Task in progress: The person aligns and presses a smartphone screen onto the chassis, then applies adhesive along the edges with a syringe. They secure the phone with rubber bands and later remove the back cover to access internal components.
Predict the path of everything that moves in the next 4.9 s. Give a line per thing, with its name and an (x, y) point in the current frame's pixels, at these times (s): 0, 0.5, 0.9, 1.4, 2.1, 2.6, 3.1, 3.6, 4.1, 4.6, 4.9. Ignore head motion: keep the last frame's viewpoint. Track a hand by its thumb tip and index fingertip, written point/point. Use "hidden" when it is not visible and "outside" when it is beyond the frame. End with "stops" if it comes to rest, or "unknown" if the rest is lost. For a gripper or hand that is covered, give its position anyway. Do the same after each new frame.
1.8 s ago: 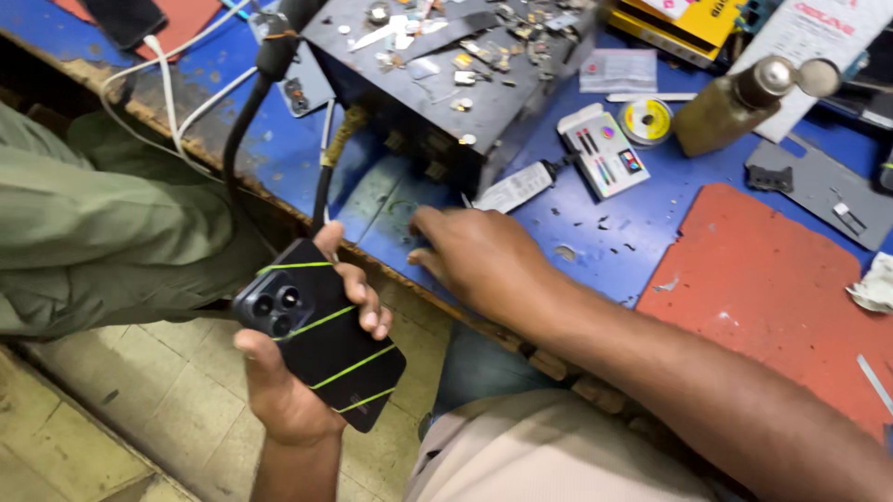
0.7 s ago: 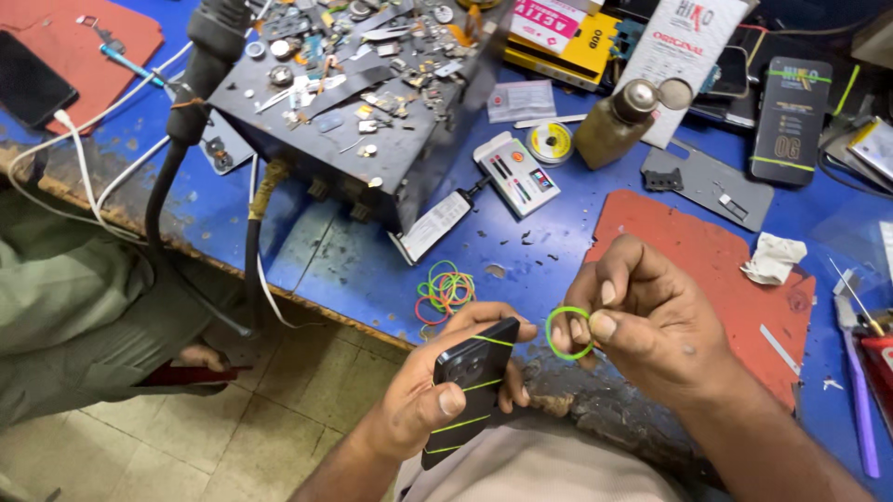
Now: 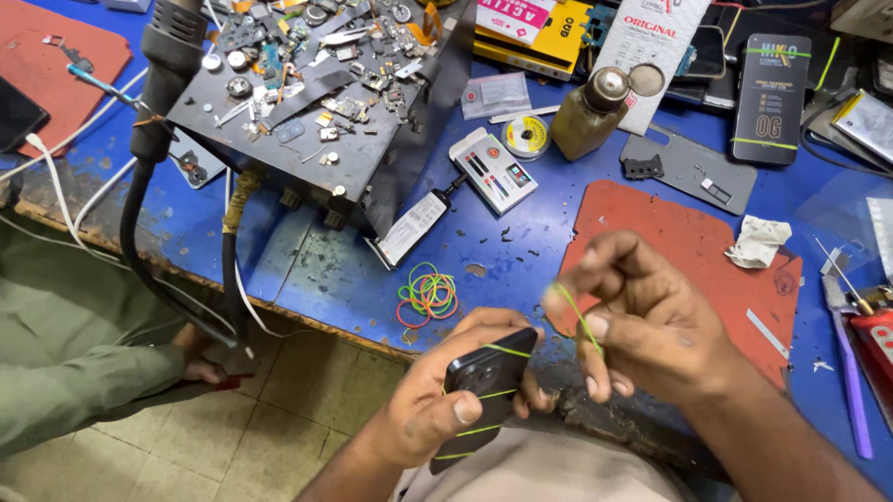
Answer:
black smartphone wrapped in green bands: (483, 396) (446, 301) (467, 290) (475, 277) (485, 267) (478, 231) (487, 255) (510, 162) (501, 156) stops
green rubber band: (579, 318) (480, 336) (486, 287) (564, 273) (507, 249) (488, 233) (488, 246) hidden hidden hidden hidden
smartphone with exposed battery and printed screen protector: (770, 99) (770, 99) (770, 99) (770, 99) (770, 99) (770, 99) (770, 99) (770, 99) (770, 99) (775, 84) (818, 82)
left hand: (474, 405)/(522, 345) (480, 327)/(431, 228) (496, 304)/(429, 202) (489, 262)/(485, 213) (509, 283)/(530, 236) (507, 243)/(496, 187) (526, 270)/(498, 221) (483, 307)/(483, 263) (416, 323)/(417, 318) (524, 325)/(526, 320) (531, 324)/(536, 319)
right hand: (592, 320)/(587, 259) (486, 414)/(501, 334) (533, 361)/(539, 346) (577, 313)/(604, 304) (578, 311)/(604, 303) (523, 396)/(512, 354) (551, 351)/(562, 299) (525, 224)/(530, 177) (826, 200)/(812, 187) (722, 135)/(830, 59) (802, 124)/(858, 78)

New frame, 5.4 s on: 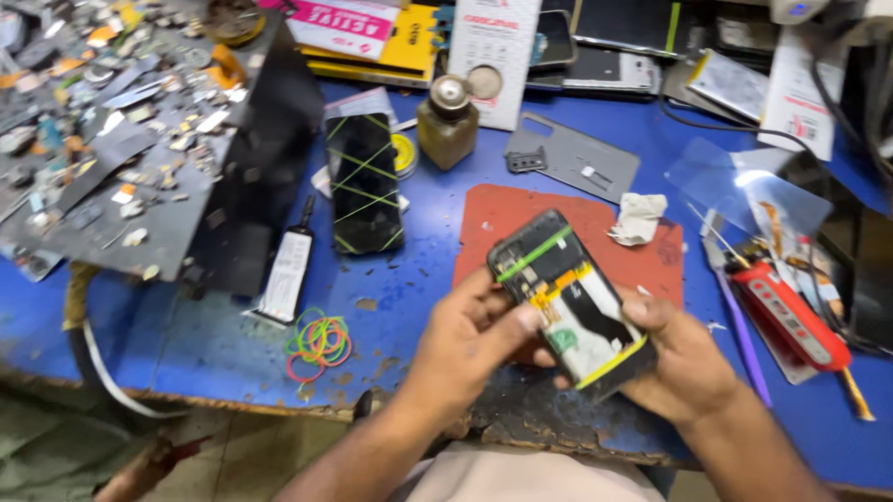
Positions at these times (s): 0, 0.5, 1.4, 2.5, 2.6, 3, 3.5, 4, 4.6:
smartphone with exposed battery and printed screen protector: (572, 304) (546, 311) (544, 317) (540, 315) (543, 316) (548, 325) (569, 323) (556, 335) (554, 329)
green rubber band: (533, 252) (512, 279) (517, 279) (519, 280) (519, 281) (488, 281) (420, 278) stops
left hand: (522, 313)/(528, 277) (527, 327)/(529, 302) (500, 298)/(485, 291) (501, 304)/(489, 302) (501, 305)/(488, 302) (456, 297)/(442, 290) (428, 278)/(424, 254) (493, 364)/(503, 283) (488, 344)/(483, 275)
right hand: (636, 300)/(561, 292) (552, 370)/(577, 276) (550, 362)/(575, 294) (553, 352)/(580, 291) (554, 352)/(580, 292) (561, 377)/(574, 282) (590, 379)/(580, 277) (581, 383)/(562, 296) (535, 178)/(520, 149)

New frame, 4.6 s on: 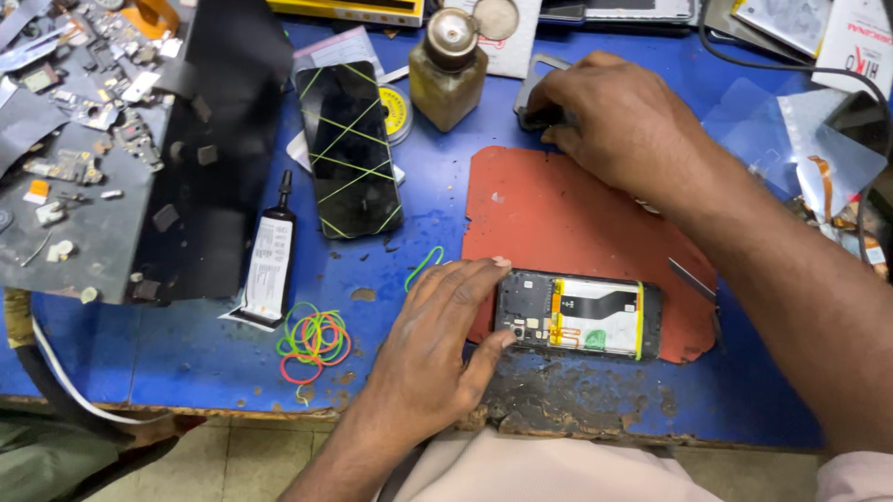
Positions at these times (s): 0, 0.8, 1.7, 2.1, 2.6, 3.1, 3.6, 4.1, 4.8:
small black camera cover: (539, 117) (537, 315) (520, 327) (523, 326) (523, 324) (522, 330) stops
left hand: (506, 338)/(500, 263) (446, 321)/(467, 304) (480, 349)/(494, 322) (490, 375)/(507, 337) (494, 381)/(514, 340) (496, 298)/(506, 274) (505, 342)/(504, 301) (503, 346)/(509, 308) (505, 342)/(515, 311)
right hand: (552, 137)/(535, 102) (556, 341)/(558, 315) (556, 358)/(538, 326) (558, 375)/(542, 336) (562, 384)/(539, 348) (517, 275)/(504, 252) (539, 351)/(546, 317) (547, 351)/(549, 320) (542, 356)/(545, 318)

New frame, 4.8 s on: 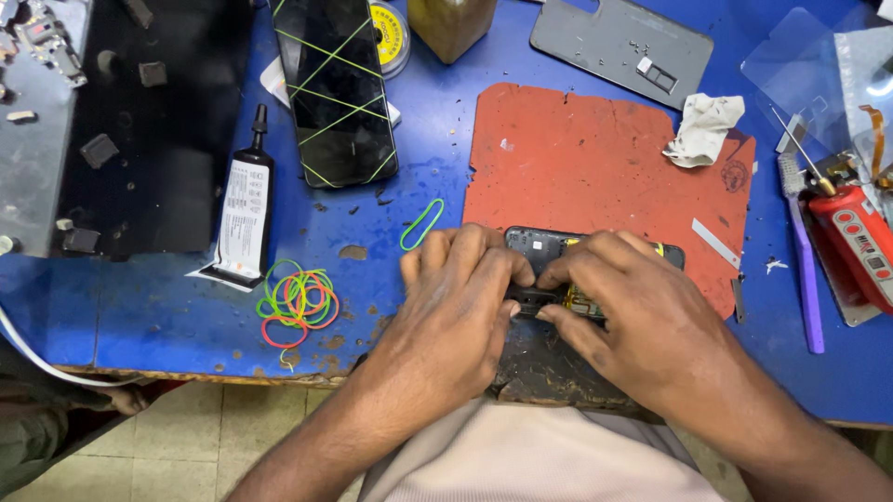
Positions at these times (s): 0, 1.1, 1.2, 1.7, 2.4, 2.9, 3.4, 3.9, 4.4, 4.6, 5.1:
thin metal pry strip: (716, 243) (716, 243) (716, 243) (716, 243) (716, 243) (716, 243) (707, 236) (710, 237) (701, 244) (721, 236) (577, 298)
left hand: (510, 308)/(524, 274) (509, 302)/(526, 251) (506, 299)/(524, 250) (507, 313)/(517, 271) (503, 315)/(514, 274) (506, 316)/(523, 276) stops
right hand: (550, 323)/(555, 282) (576, 314)/(574, 290) (570, 311)/(569, 287) (551, 312)/(551, 283) (548, 319)/(550, 291) (599, 305)/(596, 282) (718, 248)/(734, 243) (717, 251)/(728, 233) (712, 255)/(721, 233) (723, 239)/(734, 221) (589, 306)/(597, 285)

